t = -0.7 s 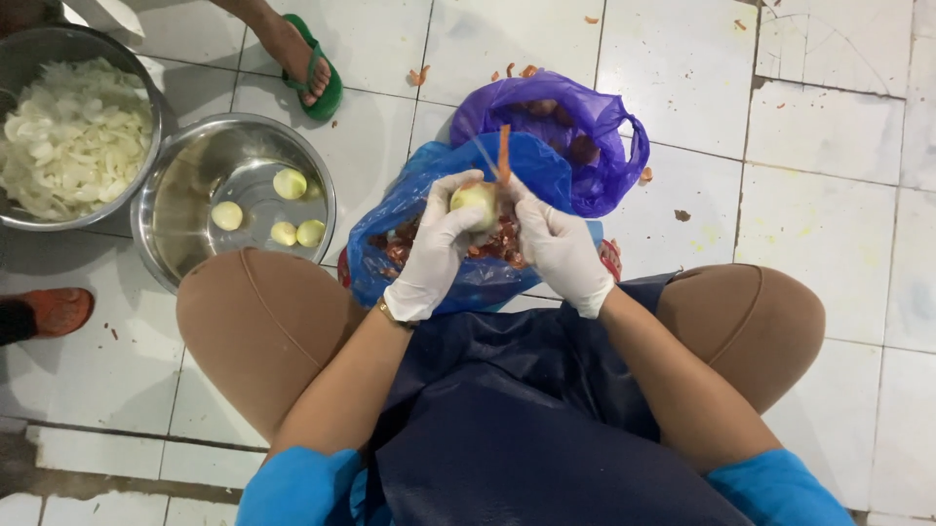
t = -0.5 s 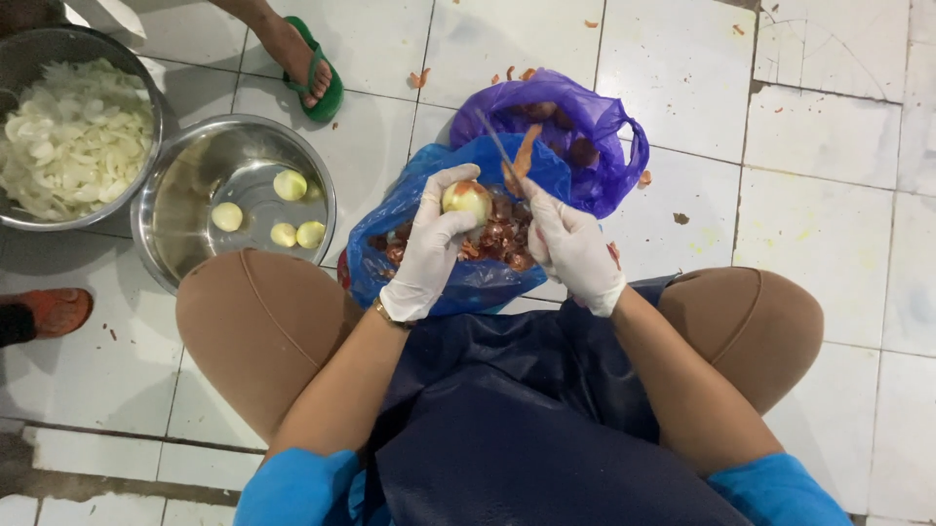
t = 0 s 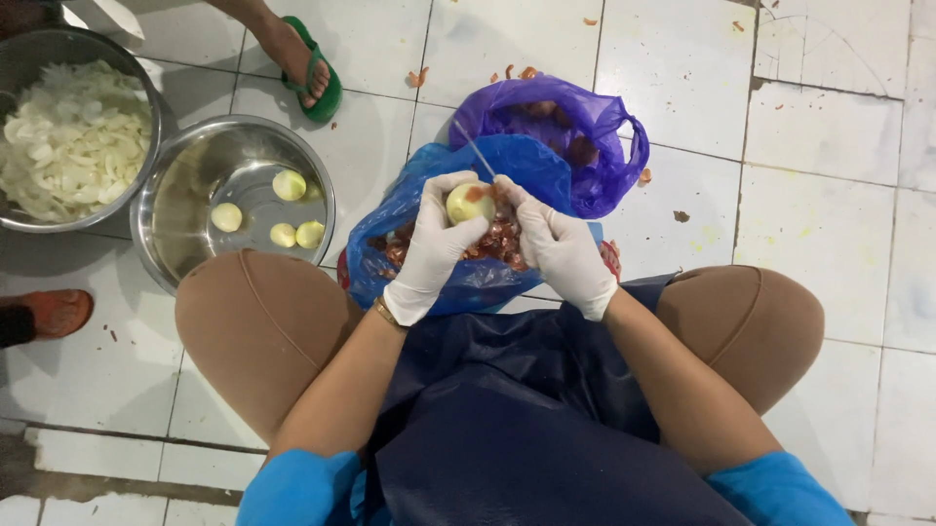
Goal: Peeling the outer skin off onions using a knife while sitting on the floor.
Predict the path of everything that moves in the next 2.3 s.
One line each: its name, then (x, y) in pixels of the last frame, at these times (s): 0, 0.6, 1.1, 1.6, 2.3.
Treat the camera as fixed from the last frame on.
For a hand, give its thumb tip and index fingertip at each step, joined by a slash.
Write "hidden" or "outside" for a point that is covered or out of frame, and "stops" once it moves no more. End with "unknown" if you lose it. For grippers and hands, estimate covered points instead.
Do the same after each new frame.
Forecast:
small kitchen knife: (493, 175) (479, 206) (503, 176) (478, 187) (521, 160)
right hand: (518, 199)/(501, 179) (497, 234)/(488, 193) (527, 208)/(512, 179) (508, 226)/(490, 191) (538, 195)/(526, 166)

